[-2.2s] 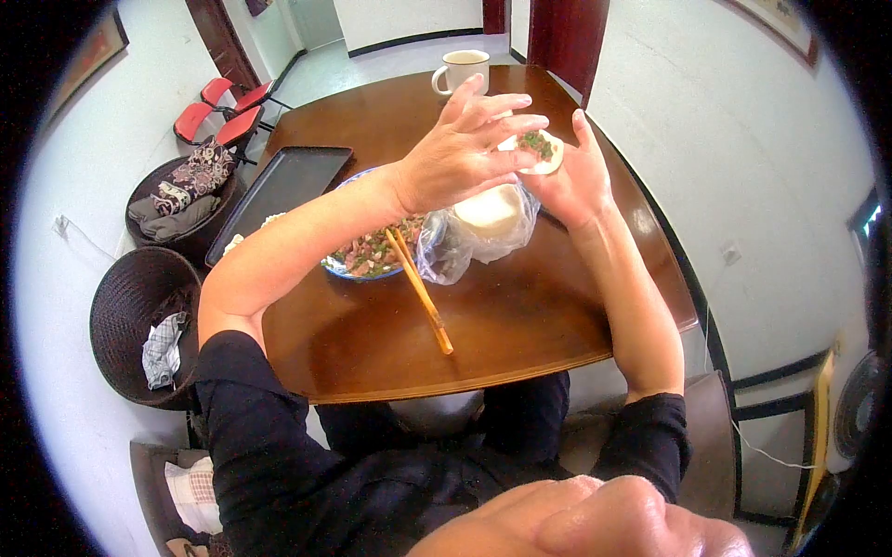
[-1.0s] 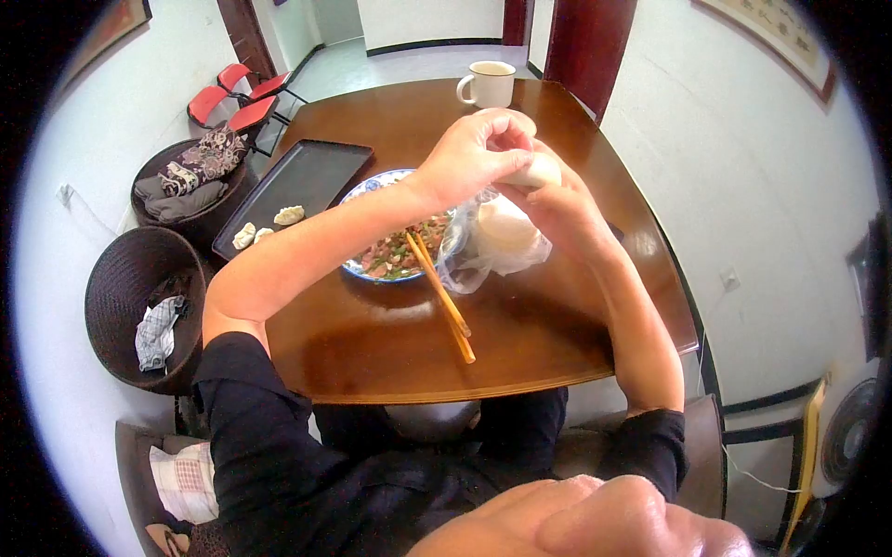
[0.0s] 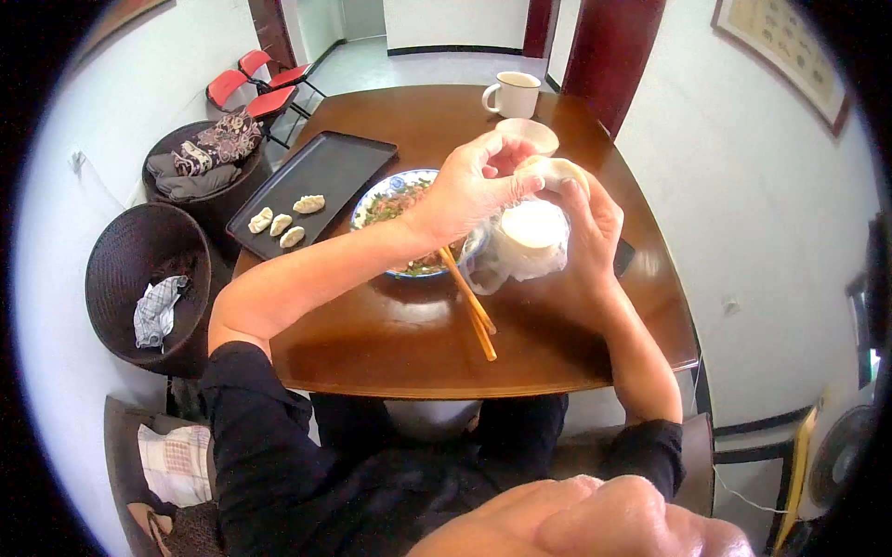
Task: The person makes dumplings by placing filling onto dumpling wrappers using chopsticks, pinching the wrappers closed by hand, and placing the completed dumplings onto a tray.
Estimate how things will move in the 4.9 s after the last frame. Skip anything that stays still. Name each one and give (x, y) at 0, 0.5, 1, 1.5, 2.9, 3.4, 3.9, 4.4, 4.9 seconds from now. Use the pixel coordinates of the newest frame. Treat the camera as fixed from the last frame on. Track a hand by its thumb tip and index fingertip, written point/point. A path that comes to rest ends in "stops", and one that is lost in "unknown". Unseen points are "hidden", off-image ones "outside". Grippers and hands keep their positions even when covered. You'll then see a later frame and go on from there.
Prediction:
pleated dumpling: (549, 173) (532, 181) (516, 199) (446, 191) (324, 212) (324, 225) (323, 227) (326, 228) (336, 224)
left hand: (539, 178)/(536, 155) (520, 179)/(520, 178) (505, 199)/(506, 189) (421, 202)/(420, 189) (329, 220)/(339, 203) (339, 226)/(339, 220) (331, 226)/(336, 220) (335, 228)/(333, 222) (322, 222)/(330, 204)
right hand: (570, 181)/(550, 165) (548, 190)/(533, 175) (520, 204)/(512, 191) (464, 189)/(460, 183) (357, 219)/(347, 172) (352, 231)/(334, 184) (358, 229)/(343, 181) (355, 232)/(343, 178) (357, 223)/(356, 167)

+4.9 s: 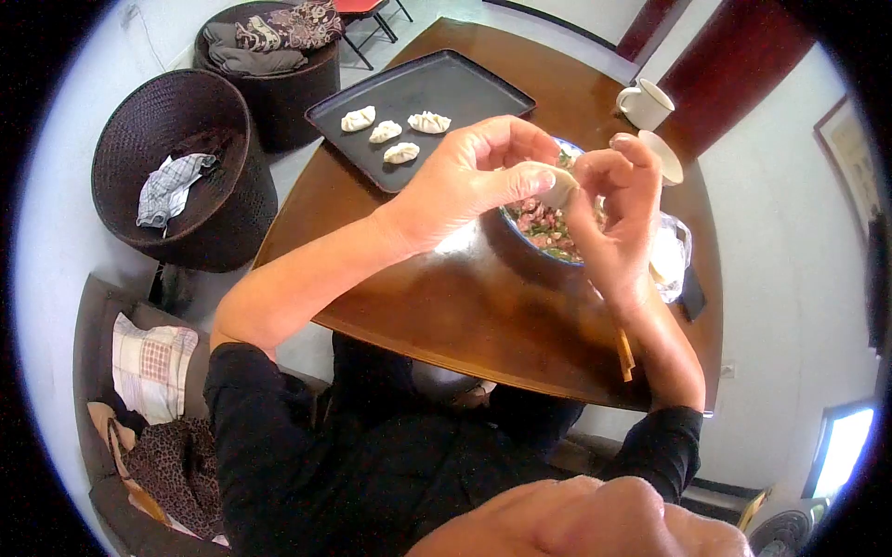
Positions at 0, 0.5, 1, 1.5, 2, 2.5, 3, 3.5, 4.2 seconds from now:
pleated dumpling: (551, 185) (528, 181) (537, 187) (545, 197) (551, 192) (551, 198) (549, 207) (548, 211) (530, 169)
left hand: (551, 179)/(554, 159) (545, 182)/(549, 174) (548, 184)/(555, 175) (551, 191)/(547, 181) (546, 185)/(550, 174) (546, 193)/(553, 180) (543, 196)/(550, 185) (549, 202)/(555, 189) (539, 190)/(551, 157)
right hand: (565, 193)/(606, 138) (553, 205)/(568, 161) (560, 198)/(599, 137) (558, 199)/(594, 150) (566, 203)/(592, 162) (564, 205)/(585, 166) (557, 221)/(577, 177) (556, 211)/(566, 171) (611, 164)/(615, 122)

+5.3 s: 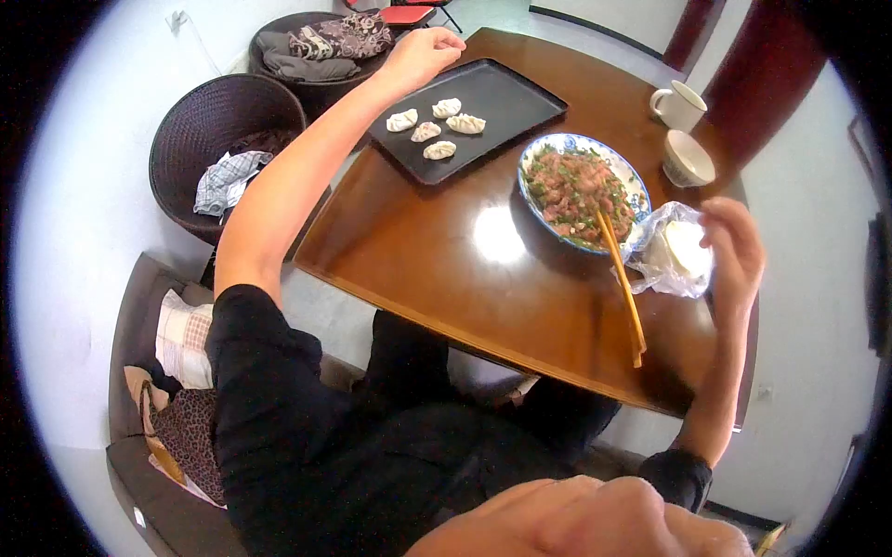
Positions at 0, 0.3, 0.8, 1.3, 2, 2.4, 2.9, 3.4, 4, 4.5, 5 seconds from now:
round dumpling wrapper: hidden hidden hidden (690, 253) (695, 253) (707, 254) (725, 253) (698, 244) (550, 180) (507, 189) (519, 255)
pair of wooden chopsticks: (623, 285) (623, 285) (623, 285) (623, 285) (623, 285) (623, 285) (623, 285) (623, 285) (623, 285) (629, 249) (638, 218)
left hand: (456, 58)/(457, 48) (534, 240)/(520, 236) (562, 227)/(548, 252) (603, 205)/(585, 201) (678, 226)/(673, 215) (711, 228)/(703, 212) (735, 229)/(730, 214) (689, 223)/(676, 214) (555, 162)/(577, 163) (502, 171)/(521, 178) (520, 240)/(540, 250)
right hand: (715, 225)/(708, 210) (720, 230)/(716, 213) (730, 228)/(724, 213) (750, 231)/(743, 220) (732, 232)/(726, 224) (744, 221)/(722, 216) (744, 229)/(724, 215) (712, 226)/(718, 214) (601, 157)/(594, 130) (604, 232)/(600, 216) (629, 210)/(626, 200)

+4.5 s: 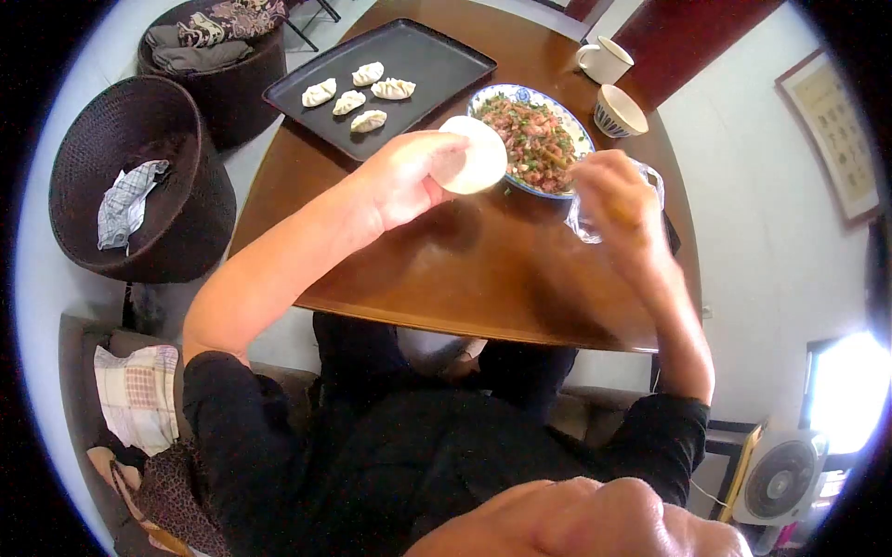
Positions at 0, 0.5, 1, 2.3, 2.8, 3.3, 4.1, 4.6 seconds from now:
round dumpling wrapper: (470, 155) (493, 226) (499, 227) (498, 228) (499, 225) (493, 206) (503, 196) (498, 197)
pair of wooden chopsticks: (617, 210) (617, 182) (641, 186) (616, 190) (630, 192) (618, 199) (599, 213) (605, 215)
left hand: (462, 136)/(477, 141) (494, 210)/(509, 217) (493, 231)/(517, 221) (486, 230)/(513, 213) (488, 227)/(516, 210) (479, 200)/(503, 192) (473, 185)/(515, 185) (470, 188)/(509, 186)
right hand: (583, 193)/(577, 177) (602, 169)/(596, 159) (634, 172)/(628, 161) (600, 178)/(596, 170) (619, 181)/(612, 175) (616, 188)/(609, 178) (592, 213)/(590, 197) (612, 218)/(603, 203)

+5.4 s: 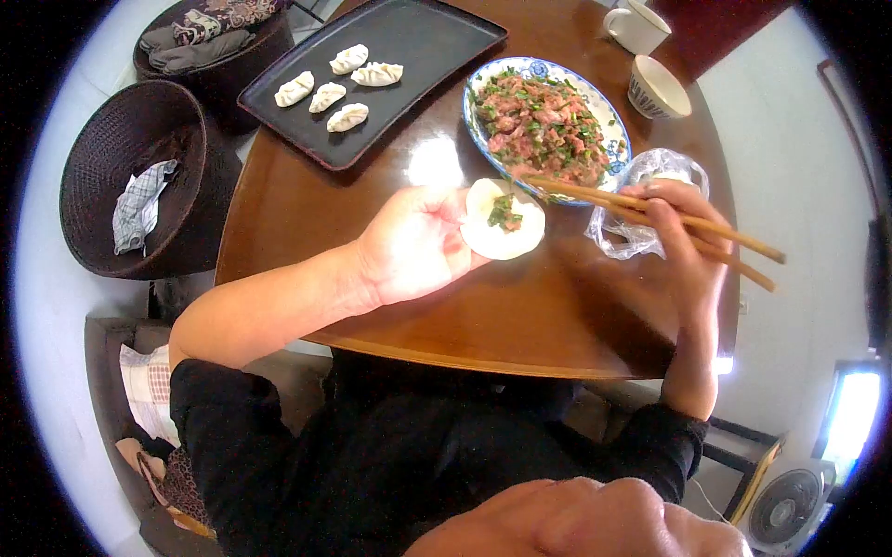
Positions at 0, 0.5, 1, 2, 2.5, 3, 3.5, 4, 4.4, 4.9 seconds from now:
pair of wooden chopsticks: (652, 216) (630, 212) (637, 232) (673, 202) (671, 208) (642, 220) (635, 233) (679, 220) (655, 215) (647, 214)
right hand: (656, 203)/(648, 189) (617, 208)/(610, 191) (648, 234)/(638, 223) (678, 193)/(672, 175) (672, 197)/(663, 183) (629, 212)/(621, 196) (652, 236)/(640, 223) (686, 211)/(679, 197) (645, 217)/(637, 203) (640, 208)/(627, 196)

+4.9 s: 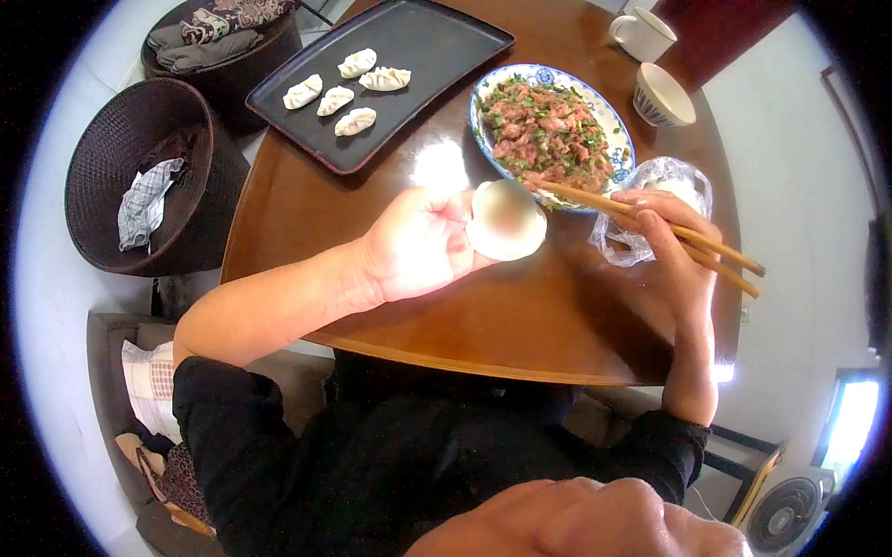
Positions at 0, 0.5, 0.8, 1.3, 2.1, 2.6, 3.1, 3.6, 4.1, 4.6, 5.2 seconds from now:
pair of wooden chopsticks: (649, 223) (650, 240) (650, 257) (642, 234) (641, 217) (660, 214) (635, 246) (631, 239) (621, 245) (637, 254) (626, 260)
left hand: (465, 210)/(520, 204) (468, 210)/(520, 202) (466, 212)/(523, 202) (466, 216)/(517, 208) (458, 200)/(521, 188) (461, 191)/(516, 182) (457, 198)/(513, 180) (457, 204)/(520, 186) (457, 207)/(522, 187) (453, 202)/(513, 184) (459, 210)/(523, 195)
right hand: (642, 216)/(630, 204) (652, 234)/(638, 229) (659, 257)/(644, 251) (652, 217)/(633, 213) (689, 205)/(664, 195) (715, 204)/(692, 193) (648, 253)/(639, 240) (666, 262)/(657, 246) (642, 261)/(637, 244) (660, 262)/(652, 250) (644, 278)/(639, 260)

